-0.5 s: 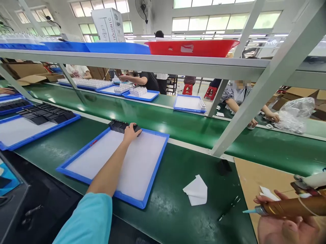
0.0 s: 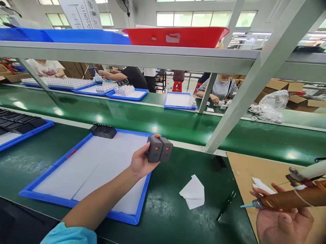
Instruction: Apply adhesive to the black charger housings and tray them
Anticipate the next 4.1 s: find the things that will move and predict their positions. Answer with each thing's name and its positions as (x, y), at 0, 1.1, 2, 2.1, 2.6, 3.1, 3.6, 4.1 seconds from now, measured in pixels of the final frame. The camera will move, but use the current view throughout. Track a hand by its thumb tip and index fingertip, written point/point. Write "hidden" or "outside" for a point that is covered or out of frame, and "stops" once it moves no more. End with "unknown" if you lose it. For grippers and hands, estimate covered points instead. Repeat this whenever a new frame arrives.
black charger housing: (166, 150) (164, 151) (151, 136) (137, 133) (125, 133) (120, 132) (122, 134) (127, 138)
black charger housing: (154, 150) (153, 150) (145, 135) (133, 131) (118, 132) (114, 132) (117, 134) (122, 137)
gold adhesive dispenser: (295, 199) (293, 200) (286, 184) (283, 184) (277, 183) (277, 185) (269, 152) (274, 134)
left hand: (151, 142)/(159, 136) (149, 143)/(159, 137) (147, 132)/(147, 128) (139, 133)/(136, 127) (126, 137)/(121, 125) (121, 135)/(111, 137) unknown
right hand: (281, 212)/(292, 188) (279, 210)/(289, 189) (268, 201)/(280, 183) (270, 201)/(280, 181) (266, 199)/(276, 181) (265, 197)/(277, 181) (251, 172)/(264, 160) outside

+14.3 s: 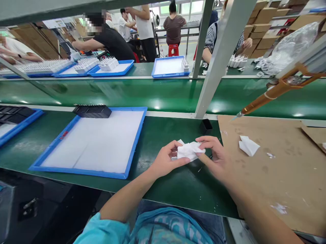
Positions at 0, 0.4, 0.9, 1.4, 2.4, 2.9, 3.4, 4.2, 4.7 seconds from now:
crumpled white tissue: (190, 151) (194, 152) (192, 158) (197, 155) (196, 152) (193, 169) (188, 175) (192, 168) (193, 163)
left hand: (190, 160)/(183, 154) (189, 161)/(187, 141) (187, 160)/(181, 157) (185, 156)/(180, 150) (166, 154)/(164, 159) (195, 174)/(192, 171) (194, 187)/(198, 171) (192, 165)/(193, 160) (192, 169)/(192, 167)
right hand: (197, 153)/(198, 151) (201, 148)/(204, 145) (206, 142)/(206, 139) (213, 137)/(213, 132) (227, 142)/(225, 139) (206, 154)/(204, 148) (199, 152)/(199, 150) (194, 154)/(190, 147) (198, 148)/(194, 146)

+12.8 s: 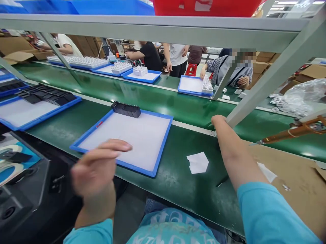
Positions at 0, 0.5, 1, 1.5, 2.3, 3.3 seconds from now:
gold adhesive dispenser: (290, 133) (290, 133) (290, 133) (290, 133) (293, 134) (282, 173)
open black charger housing with white insert: (215, 137) (186, 145) (192, 168) (199, 177) (192, 172) (194, 180)
left hand: (92, 163)/(122, 155) (188, 167)/(183, 149) (198, 173)/(194, 159) (205, 182)/(205, 168) (201, 178)/(197, 166) (201, 187)/(200, 173)
right hand: (208, 123)/(211, 121) (188, 139)/(182, 129) (210, 168)/(204, 158) (219, 173)/(211, 164) (272, 144)/(288, 131) (279, 187)/(252, 162)

